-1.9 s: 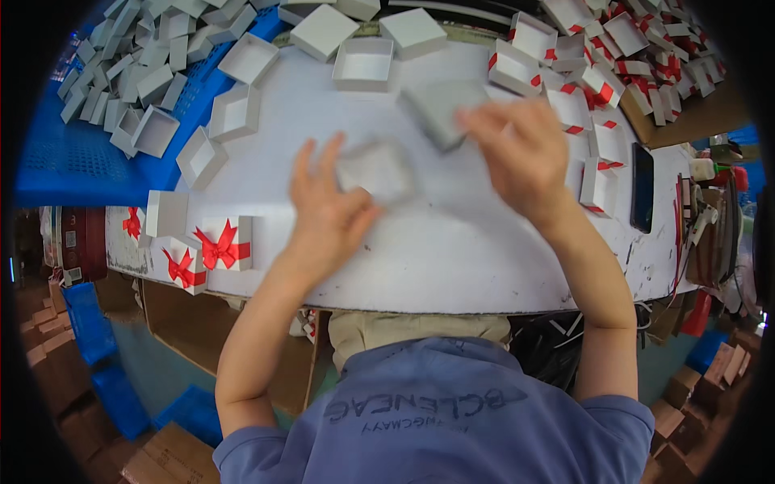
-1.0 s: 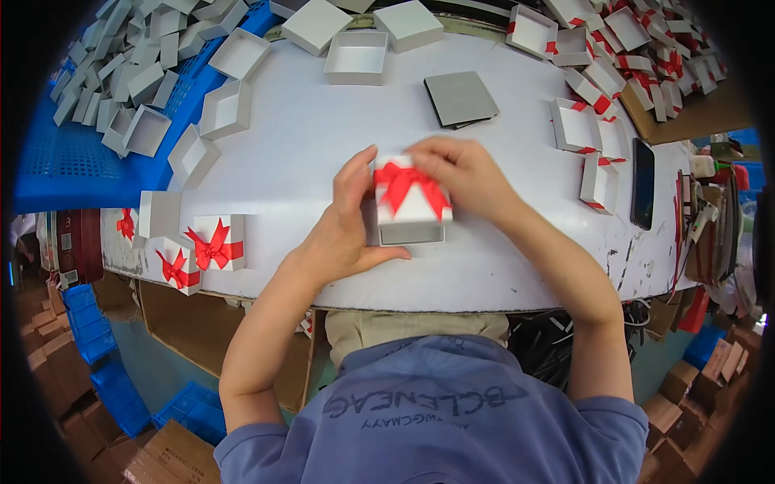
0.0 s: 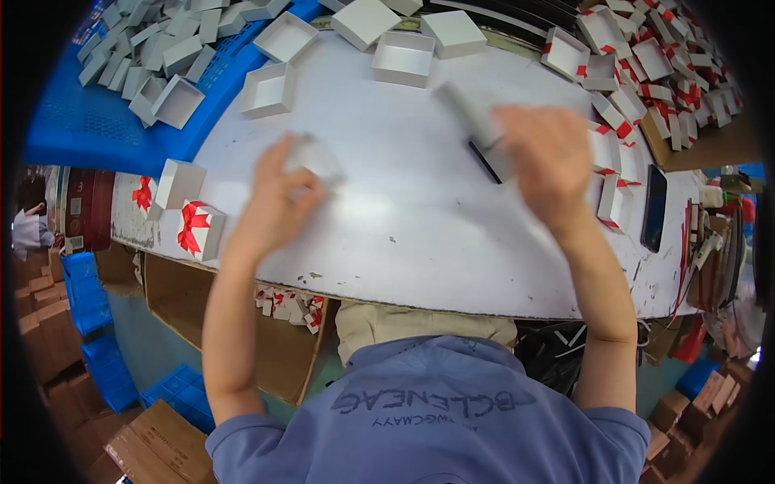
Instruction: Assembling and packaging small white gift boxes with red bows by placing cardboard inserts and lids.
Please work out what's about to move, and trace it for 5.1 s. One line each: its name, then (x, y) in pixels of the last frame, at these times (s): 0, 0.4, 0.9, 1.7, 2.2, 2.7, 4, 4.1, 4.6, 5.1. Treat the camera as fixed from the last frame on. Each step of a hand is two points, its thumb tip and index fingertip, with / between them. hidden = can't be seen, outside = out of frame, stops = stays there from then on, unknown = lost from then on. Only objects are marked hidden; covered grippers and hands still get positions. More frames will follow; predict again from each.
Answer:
white box base: (312, 167) (436, 235) (410, 236) hidden hidden (247, 247) hidden hidden hidden hidden
grey square insert: (467, 115) (437, 228) (410, 237) hidden hidden hidden hidden hidden hidden hidden
white lid with red bow: (602, 148) (602, 148) (460, 199) (227, 239) stops
white box base: (179, 184) (179, 184) (179, 184) (179, 184) (164, 188) (410, 213) (432, 227) (388, 207) hidden hidden
grey square insert: (489, 157) (489, 157) (489, 157) (486, 153) (490, 157) (441, 200) hidden hidden hidden hidden
white lid with red bow: hidden (609, 120) (609, 120) (609, 120) (609, 120) (609, 120) (453, 202) (372, 196) (295, 171) (225, 150)
grey square insert: hidden hidden hidden hidden hidden hidden hidden hidden outside (527, 88)
left hand: (313, 193)/(312, 175) (429, 271)/(450, 215) (408, 266)/(394, 195) (195, 188)/(150, 165) (185, 182)/(156, 181) (418, 245)/(383, 169) (422, 253)/(425, 179) (362, 250)/(349, 173) unknown
right hand: (506, 135)/(498, 118) (443, 266)/(440, 262) (481, 171)/(475, 154) (491, 182)/(506, 150) (504, 186)/(504, 159) (478, 231)/(455, 212) (459, 196)/(451, 164) (500, 80)/(502, 38) outside (540, 124)/(538, 102)

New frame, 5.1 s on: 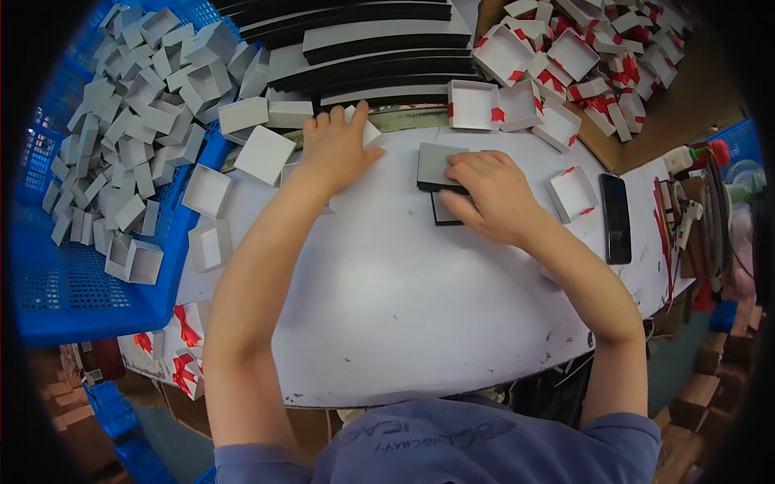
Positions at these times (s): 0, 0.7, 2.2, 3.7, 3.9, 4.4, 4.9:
white box base: (361, 128) (372, 287) hidden hidden hidden hidden hidden
grey square insert: (441, 165) (376, 286) hidden hidden hidden hidden hidden
white box base: (294, 179) (294, 179) (395, 284) hidden hidden hidden hidden
grey square insert: hidden (434, 191) (400, 271) hidden hidden hidden hidden
white box base: (209, 244) (209, 244) (209, 244) (210, 239) (331, 268) (351, 297) (394, 312)
grey square insert: (448, 208) (456, 204) (456, 204) (449, 230) (385, 263) (348, 298) hidden
white lid with red bow: (572, 194) (572, 194) (572, 194) (572, 194) (572, 194) (570, 188) (393, 296)
left hand: (373, 154)/(365, 99) (384, 326)/(380, 280) (406, 306)/(386, 246) (235, 252)/(194, 231) (336, 292)/(321, 239) (355, 334)/(368, 306) (400, 315)/(394, 249)
right hand: (464, 198)/(456, 176) (412, 279)/(399, 260) (422, 306)/(409, 293) (459, 260)/(465, 231) (427, 272)/(420, 262) (552, 213)/(560, 197) (402, 268)/(391, 249)

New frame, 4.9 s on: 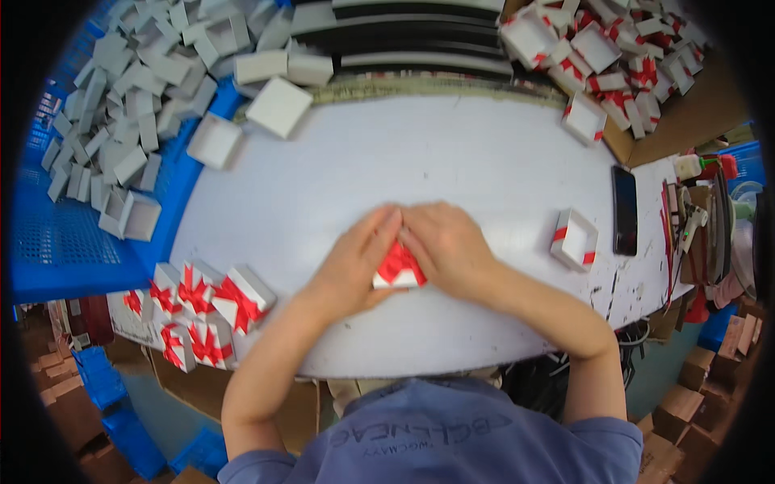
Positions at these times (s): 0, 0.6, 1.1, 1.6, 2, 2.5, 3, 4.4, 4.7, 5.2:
white lid with red bow: (398, 263) (223, 265) (202, 259) (183, 253) stops
white box base: (279, 108) (279, 108) (291, 122) (354, 261) (391, 268) (389, 266) (377, 278) hidden hidden hidden
grey square insert: hidden hidden (358, 41) (398, 104) (396, 268) (389, 266) hidden hidden hidden hidden
white lid with red bow: (528, 36) (528, 36) (528, 36) (528, 36) (528, 36) (429, 216) (364, 260) (202, 311) stops
white box base: (214, 140) (214, 140) (214, 140) (214, 140) (214, 140) (214, 140) (214, 140) (392, 269) (407, 287) hidden
grey square insert: hidden hidden hidden (395, 132) (395, 132) (395, 132) (395, 132) (391, 269) hidden hidden
white lid with red bow: (584, 119) (584, 119) (584, 119) (584, 119) (584, 119) (584, 119) (584, 119) (445, 217) (415, 261) (224, 247)
grey square insert: hidden hidden (306, 65) (346, 152) (346, 152) (346, 152) (346, 152) (346, 152) (346, 152) (400, 127)
grey square insert stack: hidden hidden hidden hidden hidden hidden hidden (412, 145) (412, 145) (459, 119)
left hand: (401, 287)/(400, 215) (265, 284)/(215, 228) (304, 141)/(277, 92) (362, 286)/(318, 227) (401, 312)/(403, 253) (394, 301)/(365, 230) (371, 296)/(352, 228) (394, 303)/(379, 229) (416, 296)/(420, 225) (242, 259)/(209, 212)
right hand: (408, 235)/(398, 214) (384, 46)/(364, 2) (381, 64)/(365, 38) (418, 141)/(400, 120) (426, 268)/(423, 261) (442, 183)/(434, 173) (398, 221)/(394, 204) (472, 195)/(467, 182) (423, 239)/(421, 224) (425, 151)/(404, 116)

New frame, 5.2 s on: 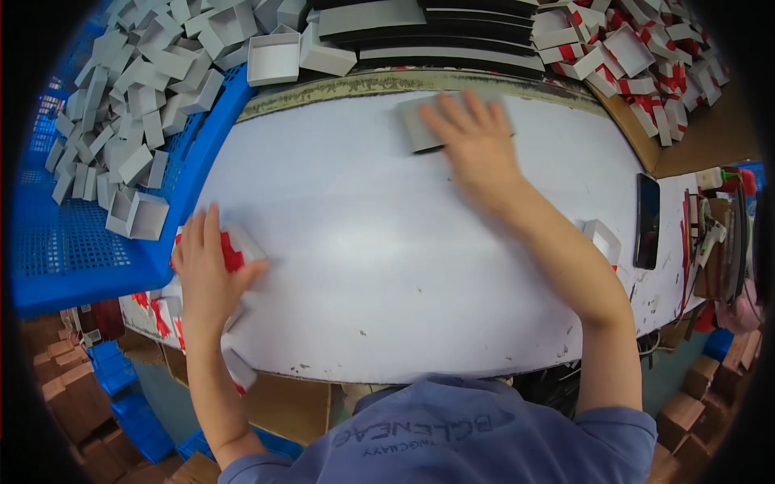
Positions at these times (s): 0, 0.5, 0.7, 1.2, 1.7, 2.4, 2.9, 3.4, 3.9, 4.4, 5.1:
white box base: (274, 58) (333, 171) (401, 246) (418, 276) (450, 305) hidden hidden hidden hidden hidden hidden
grey square insert: (424, 123) (446, 153) (425, 234) (415, 273) hidden hidden hidden hidden hidden hidden hidden
white lid with red bow: (602, 243) (602, 243) (602, 243) (625, 256) (460, 285) (267, 290) stops
white box base: (325, 53) (325, 53) (325, 53) (325, 53) (325, 53) (304, 62) (370, 202) (436, 255) (409, 277) (416, 271) (371, 256)
grey square insert: hidden (453, 177) (461, 166) (461, 166) (461, 166) (443, 204) (452, 195) (448, 252) (407, 278) (416, 271) (371, 254)
grey square insert stack: (487, 116) (501, 114) stops
white lid with red bow: hidden hidden hidden hidden hidden hidden hidden hidden hidden (641, 100) (519, 183)
left hand: (252, 259)/(217, 212) (323, 206)/(318, 192) (410, 281)/(384, 208) (396, 307)/(422, 281) (435, 310)/(445, 229) (309, 78)/(275, 29) (353, 235)/(408, 149) (424, 299)/(428, 233) (402, 314)/(415, 289) (415, 303)/(430, 276) (376, 292)/(387, 269)
right hand: (448, 147)/(427, 110) (481, 171)/(454, 154) (459, 236)/(433, 223) (587, 276)/(599, 237) (465, 251)/(462, 245) (438, 255)/(440, 208) (470, 225)/(457, 200) (431, 305)/(433, 300) (669, 73)/(673, 102) (635, 81)/(641, 89) (511, 218)/(521, 138)

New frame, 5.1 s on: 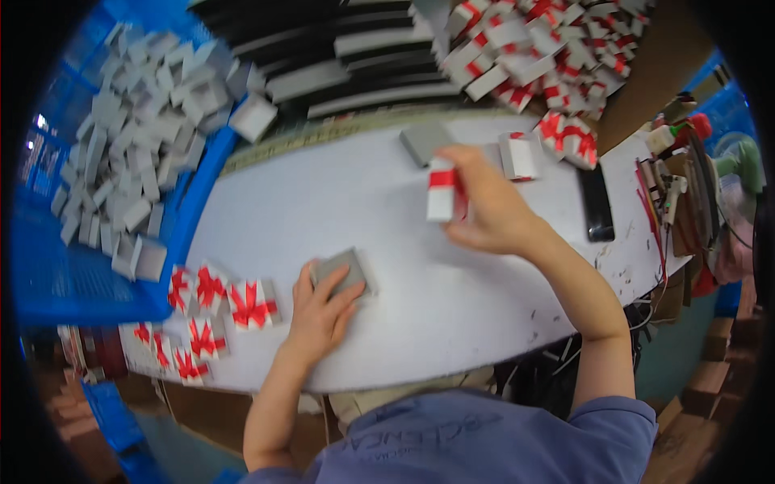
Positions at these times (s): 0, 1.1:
white lid with red bow: (253, 304) (215, 271)
white lid with red bow: (446, 191) (254, 336)
left hand: (349, 309)/(355, 286) (246, 287)/(205, 265)
right hand: (448, 223)/(437, 154) (408, 214)/(402, 158)

